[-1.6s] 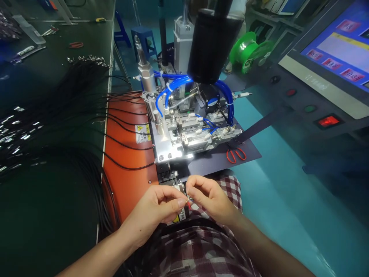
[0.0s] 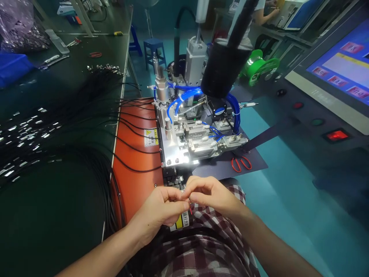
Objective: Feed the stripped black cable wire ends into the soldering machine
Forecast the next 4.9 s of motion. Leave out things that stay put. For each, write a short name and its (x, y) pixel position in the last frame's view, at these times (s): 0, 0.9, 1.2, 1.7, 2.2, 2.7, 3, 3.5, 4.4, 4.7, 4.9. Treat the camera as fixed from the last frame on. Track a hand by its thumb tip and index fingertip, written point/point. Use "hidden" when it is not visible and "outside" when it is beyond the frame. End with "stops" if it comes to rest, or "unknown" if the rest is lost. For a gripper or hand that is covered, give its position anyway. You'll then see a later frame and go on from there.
black cable with stripped colored wire ends: (190, 205) (189, 201) (185, 194) (181, 192) (180, 193) (175, 189) (177, 194) (180, 197) (180, 193) stops
left hand: (193, 203)/(187, 208) (189, 202)/(184, 206) (185, 192)/(179, 198) (182, 190)/(183, 194) (178, 195)/(185, 199) (176, 187)/(177, 191) (177, 192)/(178, 194) (181, 191)/(177, 199) (182, 194)/(179, 196) stops
right hand: (189, 197)/(186, 199) (183, 189)/(188, 198) (190, 178)/(191, 190) (172, 210)/(172, 212) (133, 225)/(133, 234) (175, 193)/(179, 199) (175, 199)/(179, 207) (182, 197)/(183, 203) (183, 192)/(186, 199) stops

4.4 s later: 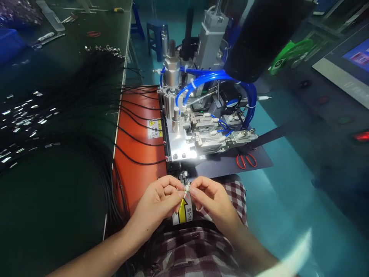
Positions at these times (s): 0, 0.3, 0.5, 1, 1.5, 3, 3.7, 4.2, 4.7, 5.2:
black cable with stripped colored wire ends: (186, 189) (187, 189) (187, 190) (187, 191) (187, 191) (187, 193) (186, 197) (186, 194) stops
right hand: (189, 188)/(192, 195) (190, 187)/(192, 194) (190, 188)/(191, 193) (190, 189)/(192, 197) (190, 191)/(191, 197) (190, 191)/(192, 200) (185, 199)/(188, 206) (188, 193)/(190, 196) (187, 193)/(191, 197) (188, 190)/(189, 196)

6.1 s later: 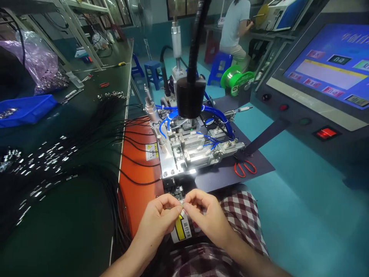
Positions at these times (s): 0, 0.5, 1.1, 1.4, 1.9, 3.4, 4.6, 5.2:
black cable with stripped colored wire ends: (183, 205) (182, 201) (183, 202) (182, 202) (183, 203) (181, 187) (182, 197) (182, 196)
left hand: (184, 203)/(178, 210) (183, 199)/(178, 208) (184, 200)/(179, 208) (183, 202)/(181, 206) (183, 204)/(181, 207) (171, 195)/(181, 189) (182, 196)/(181, 202) (182, 194)/(180, 202)
right hand: (184, 204)/(185, 207) (183, 199)/(186, 204) (186, 199)/(185, 202) (184, 200)/(187, 208) (184, 200)/(189, 209) (184, 186)/(186, 190) (184, 195)/(186, 202) (183, 198)/(185, 201)

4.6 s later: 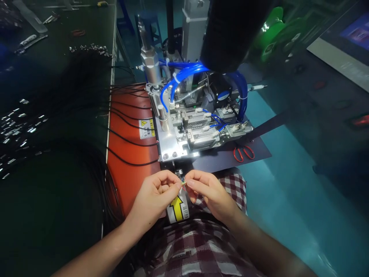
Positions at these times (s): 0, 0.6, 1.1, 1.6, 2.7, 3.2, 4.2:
black cable with stripped colored wire ends: (183, 182) (183, 182) (182, 183) (182, 183) (182, 172) stops
left hand: (183, 182)/(181, 188) (183, 180)/(180, 188) (185, 180)/(180, 189) (186, 183)/(181, 190) (169, 181)/(180, 173) stops
right hand: (186, 181)/(187, 188) (184, 184)/(186, 187) (184, 185)/(187, 187) (186, 183)/(186, 188) (184, 170)/(186, 174) stops

